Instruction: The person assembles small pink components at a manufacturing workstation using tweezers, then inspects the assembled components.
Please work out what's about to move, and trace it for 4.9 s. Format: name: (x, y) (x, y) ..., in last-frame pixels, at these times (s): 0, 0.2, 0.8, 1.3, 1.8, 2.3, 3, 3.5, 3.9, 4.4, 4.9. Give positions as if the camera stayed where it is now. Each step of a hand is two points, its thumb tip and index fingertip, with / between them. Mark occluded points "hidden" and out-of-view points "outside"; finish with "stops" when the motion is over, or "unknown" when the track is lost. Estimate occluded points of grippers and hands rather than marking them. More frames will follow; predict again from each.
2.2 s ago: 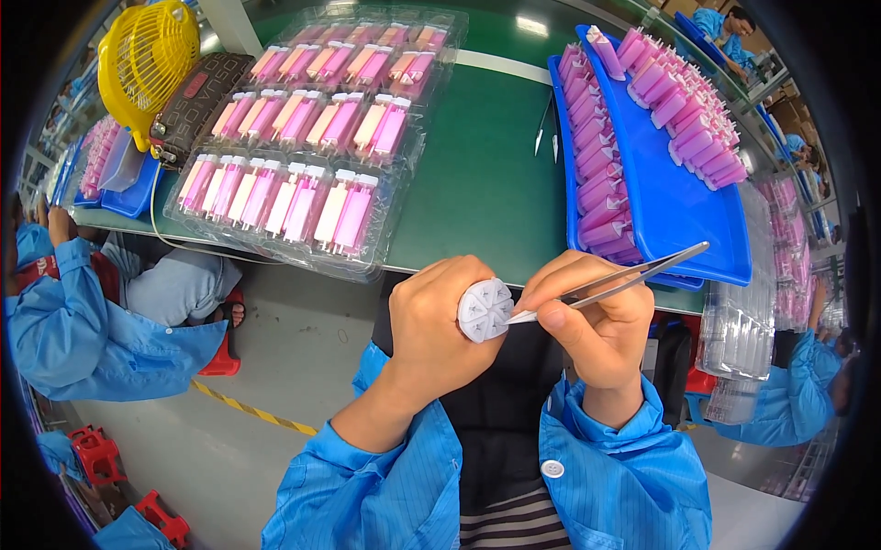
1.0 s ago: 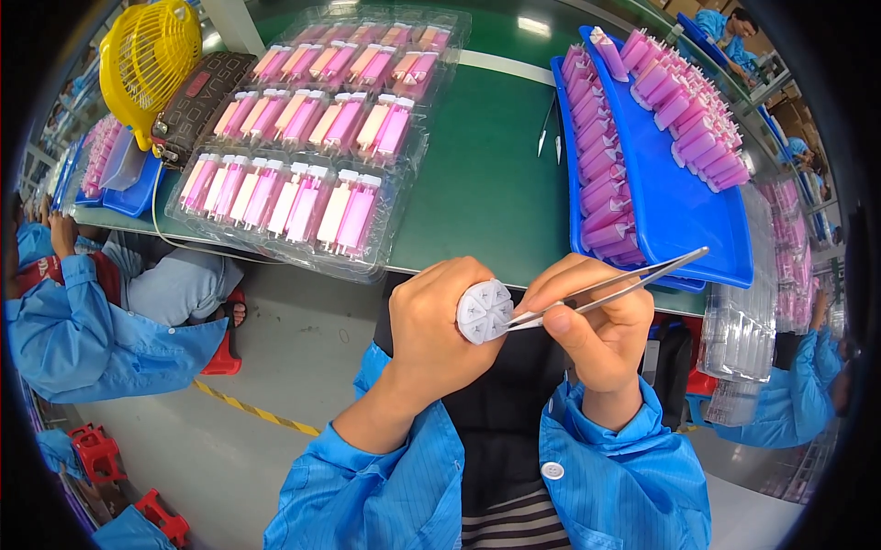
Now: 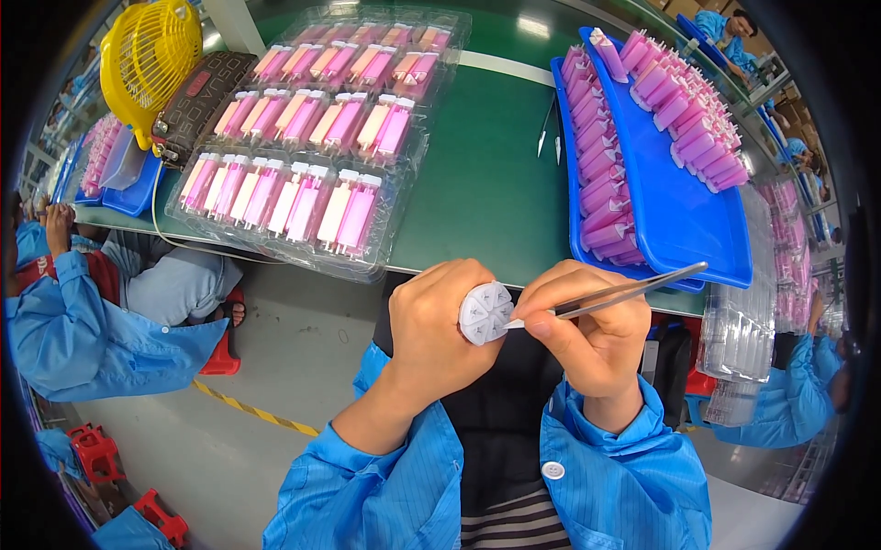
metal tweezers with white tips: (608, 296) (606, 330) (592, 367) (613, 297) (561, 313) (549, 330) (541, 334) (530, 337) (527, 333) (595, 305) (537, 293)
pink component bundle with round white end: (485, 313) (485, 313) (474, 307) (401, 258) (408, 6) (404, 27) (399, 27) stops
pink component bundle with round white end: (608, 55) (608, 55) (608, 55) (608, 55) (608, 55) (608, 55) (608, 55) (612, 55) (622, 36) (500, 238) (504, 265)
left hand: (501, 309)/(489, 297) (508, 306)/(489, 297) (512, 313)/(495, 298) (432, 258)/(422, 236) (414, 33)/(390, 18) (458, 27)/(403, 16) (438, 40)/(424, 15) (619, 73)/(607, 25) (627, 56)/(614, 30) (500, 256)/(527, 205) (507, 278)/(503, 216)
right hand: (524, 317)/(528, 307) (510, 333)/(520, 315) (529, 386)/(529, 316) (582, 306)/(579, 251) (501, 308)/(512, 277) (495, 330)/(503, 295) (487, 326)/(499, 297) (482, 328)/(496, 298) (480, 324)/(497, 301) (578, 284)/(593, 247) (506, 276)/(529, 242)

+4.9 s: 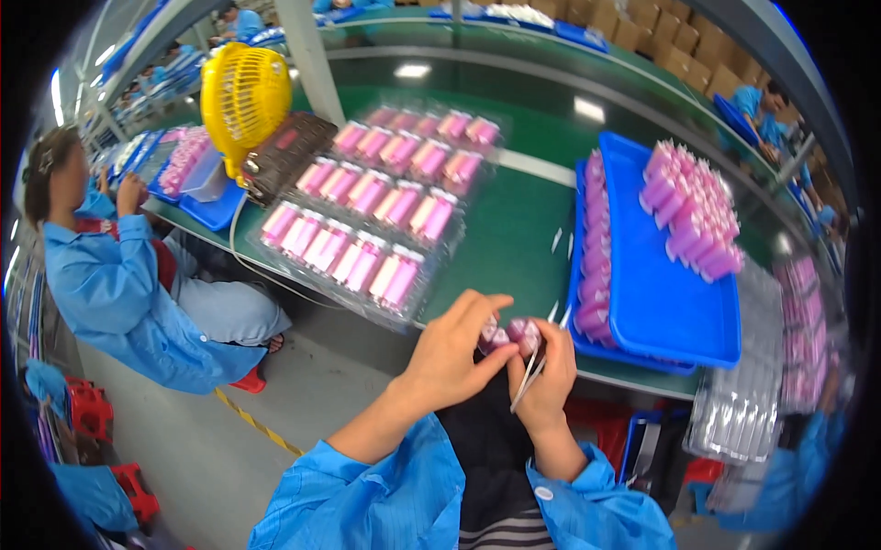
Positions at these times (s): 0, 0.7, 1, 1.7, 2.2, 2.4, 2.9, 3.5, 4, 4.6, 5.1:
metal tweezers with white tips: (534, 364) (540, 368) (553, 373) (570, 398) (593, 390) (587, 387) (565, 385) (565, 384) (566, 387) (566, 381) (566, 377)
pink component bundle with round white end: (508, 337) (510, 330) (506, 333) (483, 367) (490, 373) (497, 385) (500, 392) (501, 395) (501, 397) (500, 392) (501, 390)
left hand: (511, 348)/(512, 299) (516, 343)/(514, 293) (515, 336)/(499, 290) (507, 358)/(498, 344) (512, 384)/(503, 365) (516, 409)/(509, 388) (514, 423)/(511, 402) (510, 427)/(515, 404) (512, 427)/(510, 407) (512, 419)/(509, 401) (518, 398)/(502, 381)
right hand: (513, 348)/(533, 322) (517, 346)/(529, 333) (500, 371)/(534, 345) (535, 392)/(543, 357) (567, 387)/(563, 366) (562, 397)/(557, 376) (514, 396)/(518, 381) (516, 396)/(519, 384) (513, 399)/(518, 387) (506, 402)/(513, 388) (518, 391)/(519, 381)

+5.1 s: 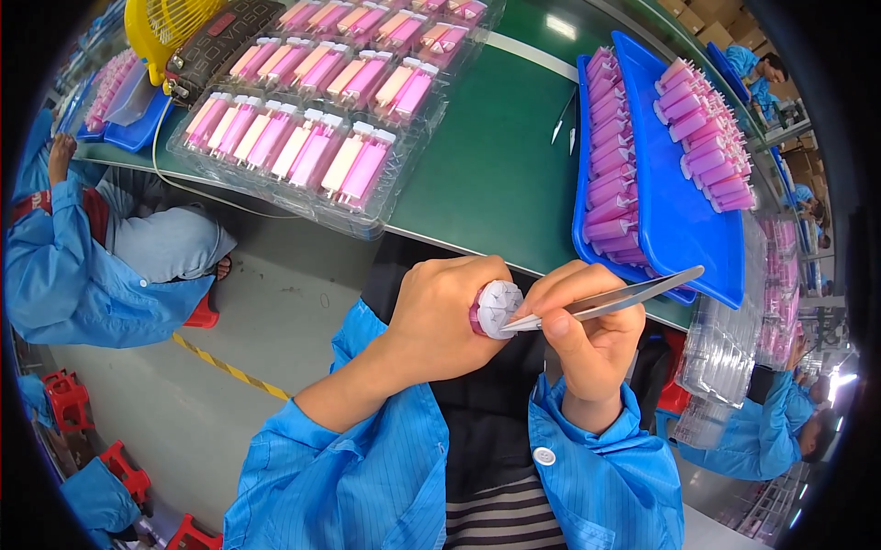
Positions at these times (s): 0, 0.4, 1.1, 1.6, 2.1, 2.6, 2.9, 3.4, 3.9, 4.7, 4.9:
metal tweezers with white tips: (603, 301) (604, 296) (602, 307) (608, 304) (608, 305) (600, 300) (602, 303) (603, 316) (605, 295) (598, 324) (599, 319)
pink component bundle with round white end: (497, 309) (498, 305) (500, 303) (501, 308) (503, 312) (502, 312) (500, 312) (500, 312) (499, 327) (497, 327) (499, 319)
left hand: (517, 319)/(499, 298) (513, 311)/(499, 292) (511, 307)/(498, 290) (521, 322)/(509, 299) (525, 324)/(510, 303) (514, 321)/(502, 302) (518, 322)/(506, 302) (513, 323)/(505, 302) (513, 345)/(507, 323) (513, 341)/(506, 319) (517, 323)/(508, 307)
right hand: (538, 318)/(539, 304) (539, 313)/(541, 300) (523, 314)/(533, 304) (546, 317)/(547, 300) (548, 316)/(549, 295) (542, 308)/(543, 293) (538, 311)/(541, 296) (517, 318)/(529, 304) (547, 305)/(547, 288) (513, 322)/(529, 309) (521, 326)/(532, 304)

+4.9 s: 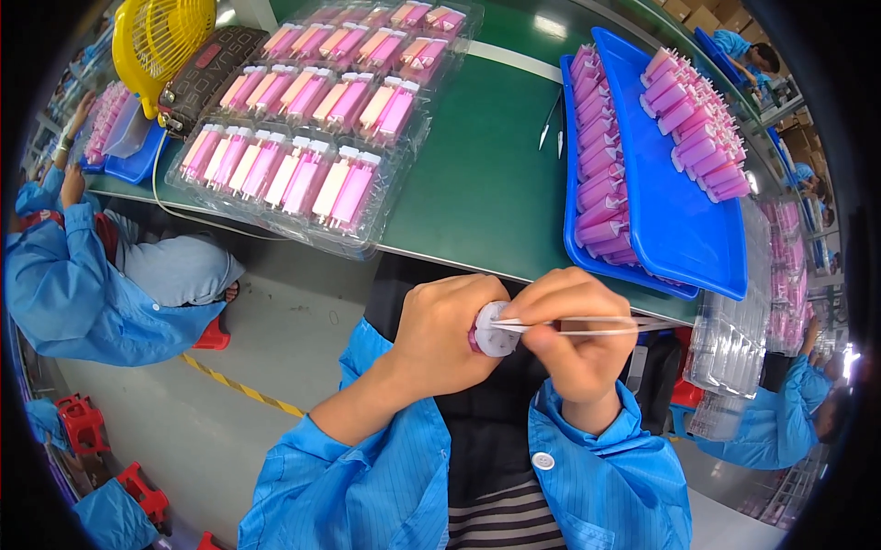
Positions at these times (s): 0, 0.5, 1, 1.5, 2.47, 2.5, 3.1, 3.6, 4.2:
pink component bundle with round white end: (496, 329) (486, 321) (487, 320) (489, 317) (489, 325) (488, 325) (489, 324) (479, 318) (475, 320)
left hand: (514, 332)/(503, 316) (508, 295)/(486, 289) (503, 292)/(486, 284) (503, 295)/(491, 290) (505, 307)/(493, 302) (505, 307)/(493, 302) (503, 307)/(489, 302) (494, 275)/(481, 276) (486, 270)/(472, 278)
right hand: (511, 336)/(521, 315) (538, 325)/(533, 307) (532, 320)/(530, 303) (535, 323)/(532, 310) (535, 316)/(536, 300) (533, 315)/(534, 300) (517, 315)/(530, 305) (529, 324)/(532, 304) (554, 309)/(538, 298)

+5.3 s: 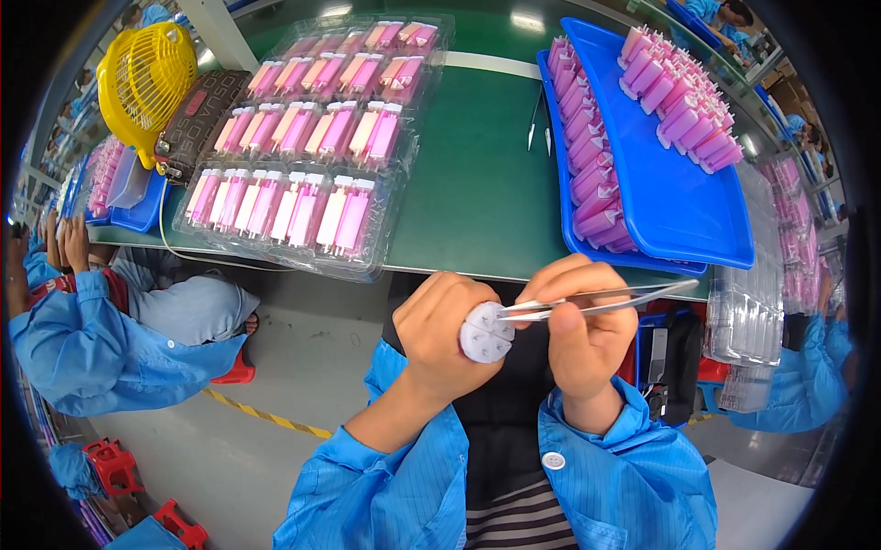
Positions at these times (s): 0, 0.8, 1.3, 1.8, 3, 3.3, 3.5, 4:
metal tweezers with white tips: (596, 301) (600, 310) (600, 313) (602, 313) (600, 317) (601, 317) (599, 321) (609, 307)
left hand: (508, 302)/(490, 304) (505, 307)/(492, 307) (502, 307)/(486, 306) (504, 300)/(485, 304) (502, 299)/(485, 307) (501, 305)/(484, 304) (504, 302)/(485, 307) (507, 326)/(495, 311)
right hand: (534, 315)/(534, 296) (542, 319)/(541, 300) (529, 314)/(533, 302) (530, 312)/(535, 301) (530, 316)/(538, 301) (525, 316)/(536, 301) (513, 320)/(528, 306) (544, 312)/(545, 296)

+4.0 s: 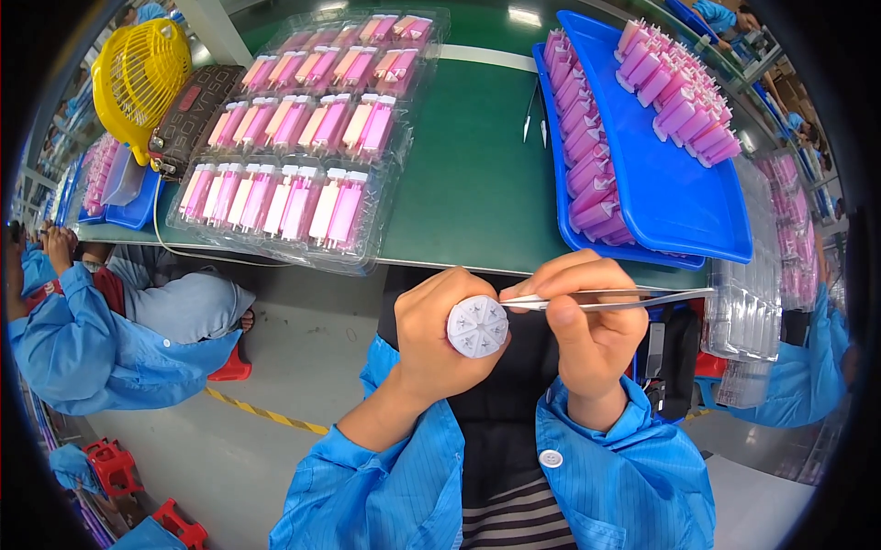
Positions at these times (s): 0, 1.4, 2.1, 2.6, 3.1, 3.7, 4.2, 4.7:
metal tweezers with white tips: (606, 298) (602, 295) (609, 282) (607, 308) (600, 306) (596, 303) (594, 302) (581, 327)
pink component bundle with round white end: (476, 326) (476, 325) (476, 325) (475, 322) (472, 321) (473, 324) (473, 326) (457, 329)
right hand: (540, 304)/(541, 288) (528, 305)/(532, 292) (557, 292)/(549, 279) (533, 325)/(540, 306) (531, 322)/(534, 306) (535, 316)/(533, 307) (518, 316)/(525, 304) (527, 328)/(523, 315)

